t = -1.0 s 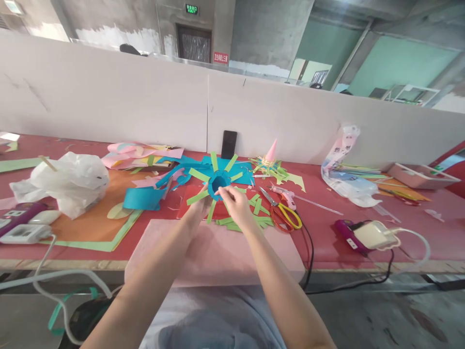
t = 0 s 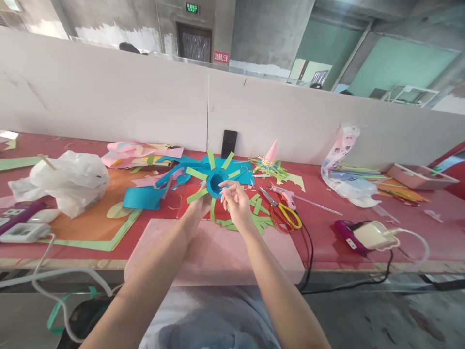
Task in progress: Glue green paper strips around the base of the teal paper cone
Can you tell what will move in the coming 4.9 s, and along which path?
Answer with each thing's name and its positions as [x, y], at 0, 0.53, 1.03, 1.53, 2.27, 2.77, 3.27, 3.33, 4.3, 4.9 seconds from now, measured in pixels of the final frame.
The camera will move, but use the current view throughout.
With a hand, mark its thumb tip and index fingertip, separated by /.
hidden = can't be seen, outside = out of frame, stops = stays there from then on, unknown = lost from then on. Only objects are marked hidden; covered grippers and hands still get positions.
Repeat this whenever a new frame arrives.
right hand: [225, 189]/[224, 197] [207, 207]/[209, 207] [195, 217]/[196, 219] [205, 208]/[202, 211] [244, 184]/[243, 188] [233, 181]/[232, 184] [226, 180]/[226, 182] [227, 180]/[226, 182] [226, 179]/[230, 182] [237, 180]/[235, 183]

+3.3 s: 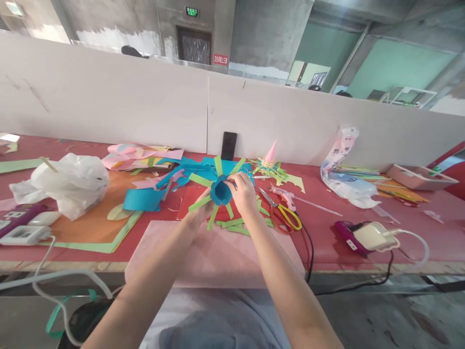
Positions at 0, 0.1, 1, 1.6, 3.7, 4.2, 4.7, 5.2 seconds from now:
right hand: [226, 181]/[226, 183] [227, 181]/[226, 184] [226, 180]/[230, 183] [237, 182]/[235, 185] [269, 186]/[267, 193] [267, 189]/[265, 197] [265, 187]/[262, 195] [266, 176]/[262, 183]

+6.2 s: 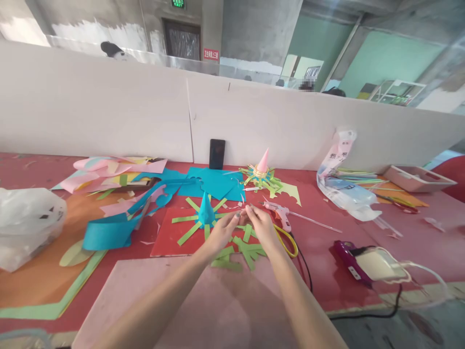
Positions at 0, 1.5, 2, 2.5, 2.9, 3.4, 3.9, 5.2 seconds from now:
white pen: [251, 189] [246, 182] [231, 224] [228, 230] [228, 230] [227, 229] [227, 226] [228, 224]
left hand: [240, 213]/[246, 213] [235, 224]/[241, 223] [222, 211]/[224, 219] [233, 216]/[229, 211] [231, 217]/[231, 222] [227, 215]/[229, 217] [227, 217]/[229, 218] [224, 211]/[227, 212]
right hand: [247, 207]/[241, 216] [247, 182]/[247, 183] [234, 211]/[234, 210] [238, 198]/[237, 202] [235, 203]/[234, 204] [231, 207]/[229, 209] [232, 207]/[232, 198] [250, 199]/[241, 190]

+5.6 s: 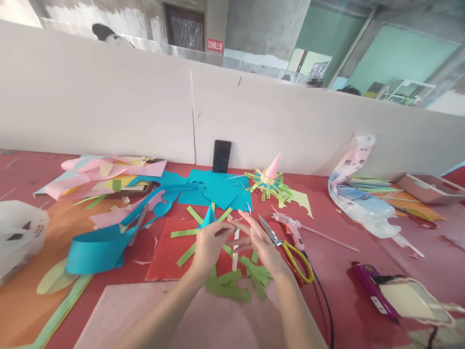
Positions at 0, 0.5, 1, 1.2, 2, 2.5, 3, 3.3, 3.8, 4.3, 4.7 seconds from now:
teal paper cone with green strips: [209, 218] [209, 218] [209, 218] [209, 218] [220, 212] [225, 212] [222, 215] [220, 213] [217, 215] [218, 213] [218, 211]
white pen: [236, 248] [235, 248] [236, 223] [245, 227] [235, 207] [234, 205] [232, 207] [232, 206] [225, 210] [254, 229] [244, 230]
left hand: [232, 230]/[235, 231] [216, 218]/[217, 216] [174, 202]/[180, 203] [159, 203]/[164, 209] [174, 210]/[179, 215] [173, 211]/[176, 208] [176, 216]/[177, 198] [196, 218]/[199, 205] [211, 236]/[210, 216] [211, 236]/[212, 217] [205, 230]/[210, 216]
right hand: [251, 228]/[239, 211] [235, 236]/[237, 223] [247, 226]/[246, 218] [236, 219]/[242, 214] [222, 204]/[222, 197] [226, 201]/[227, 198] [223, 205]/[224, 201] [223, 206]/[222, 200] [217, 207]/[217, 201] [246, 218]/[240, 214] [235, 231]/[236, 223]

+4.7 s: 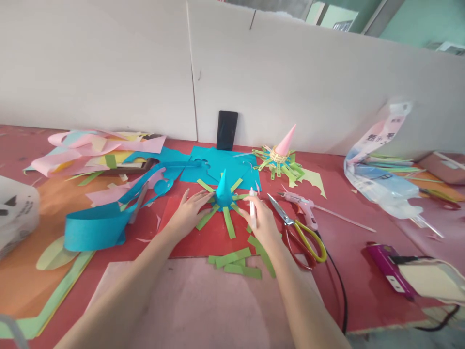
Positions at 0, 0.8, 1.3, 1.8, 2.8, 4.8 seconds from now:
white pen: [253, 209] [248, 210] [247, 211] [253, 212] [248, 208] [271, 203]
left hand: [210, 209]/[215, 195] [212, 209]/[216, 198] [211, 209]/[219, 202] [214, 209]/[218, 205] [221, 221]/[223, 220] [217, 209]/[223, 209]
right hand: [242, 210]/[243, 202] [240, 211]/[239, 204] [237, 213]/[237, 206] [245, 200]/[240, 208] [236, 201]/[241, 213] [274, 198]/[256, 196]

